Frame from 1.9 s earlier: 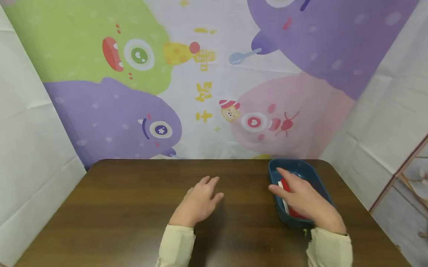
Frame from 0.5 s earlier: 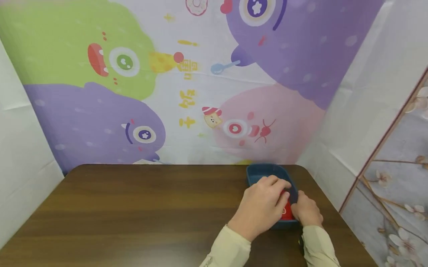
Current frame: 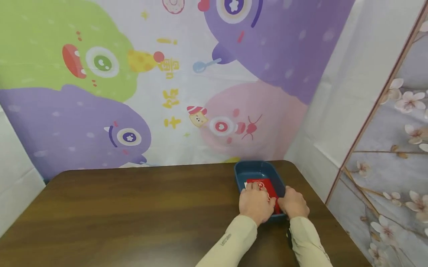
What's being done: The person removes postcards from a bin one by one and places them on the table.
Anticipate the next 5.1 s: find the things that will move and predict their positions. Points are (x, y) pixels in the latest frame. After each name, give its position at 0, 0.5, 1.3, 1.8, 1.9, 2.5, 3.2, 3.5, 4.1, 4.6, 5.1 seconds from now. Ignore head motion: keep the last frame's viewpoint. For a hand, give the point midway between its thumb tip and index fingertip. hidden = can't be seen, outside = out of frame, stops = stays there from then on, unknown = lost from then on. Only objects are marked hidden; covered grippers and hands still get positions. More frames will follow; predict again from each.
red postcard with characters in a chain of circles: (265, 193) (263, 194) (266, 194) (267, 194) (268, 194) (272, 191) (238, 172) (182, 151) (197, 171) (199, 203) (210, 205)
left hand: (267, 189) (263, 195) (261, 194) (262, 192) (261, 191) (262, 184) (227, 168) (179, 153) (186, 162) (198, 195) (212, 200)

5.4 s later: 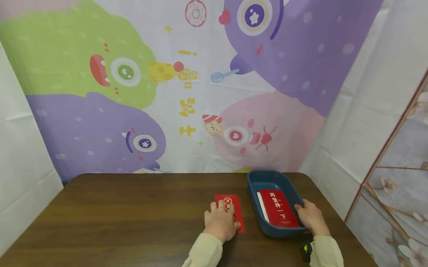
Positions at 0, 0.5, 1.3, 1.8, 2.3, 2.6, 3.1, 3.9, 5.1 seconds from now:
red postcard with characters in a chain of circles: (229, 213) (238, 214) (240, 215) (258, 214) stops
red postcard with one vertical line of white characters: (278, 208) (278, 208) (278, 208) (278, 208) (287, 205) (287, 206) (286, 206) (283, 200) (231, 193)
left hand: (233, 212) (242, 219) (245, 220) (255, 212) (280, 206) (277, 210) (277, 212) (280, 203) (213, 180)

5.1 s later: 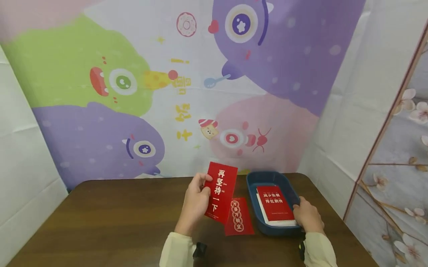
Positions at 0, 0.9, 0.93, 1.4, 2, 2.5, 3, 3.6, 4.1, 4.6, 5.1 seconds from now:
red postcard with one vertical line of white characters: (219, 192) (228, 212) (228, 212) (229, 211) (228, 212) stops
left hand: (208, 182) (220, 199) (220, 199) (221, 199) (222, 201) (222, 202) (223, 204) (223, 204) (224, 205) (223, 205) (230, 204)

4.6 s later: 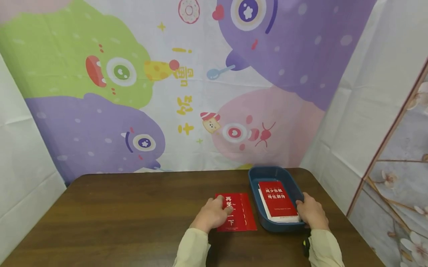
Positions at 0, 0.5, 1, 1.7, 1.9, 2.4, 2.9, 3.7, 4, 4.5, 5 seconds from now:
red postcard with one vertical line of white characters: (230, 212) (230, 209) (231, 202) stops
red postcard with two rows of large white characters: (278, 198) (278, 198) (278, 195) (281, 198) (280, 195) (276, 183) (229, 188) (217, 199) (219, 202) (218, 207) (219, 210)
left hand: (226, 201) (233, 200) (277, 202) (276, 206) (277, 202) (273, 186) (216, 186) (205, 194) (208, 195) (208, 196) (211, 201)

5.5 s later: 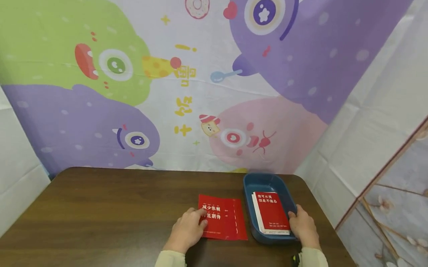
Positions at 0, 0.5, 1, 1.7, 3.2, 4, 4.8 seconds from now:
red postcard with two rows of large white characters: (211, 217) (212, 217) (214, 217) (215, 218) (215, 218) (219, 222) (219, 222)
left hand: (206, 214) (206, 219) (207, 218) (208, 220) (207, 220) (208, 218) (272, 215)

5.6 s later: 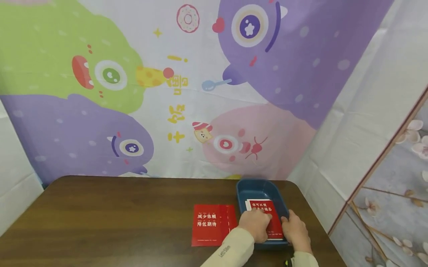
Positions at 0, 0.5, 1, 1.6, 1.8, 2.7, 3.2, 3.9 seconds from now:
red postcard with small white text in the top corner: (267, 218) (268, 214) (270, 199) (198, 215) (193, 220) (199, 224) stops
left hand: (264, 225) (268, 217) (261, 197) (191, 201) (187, 208) (193, 213) (195, 214) (196, 215)

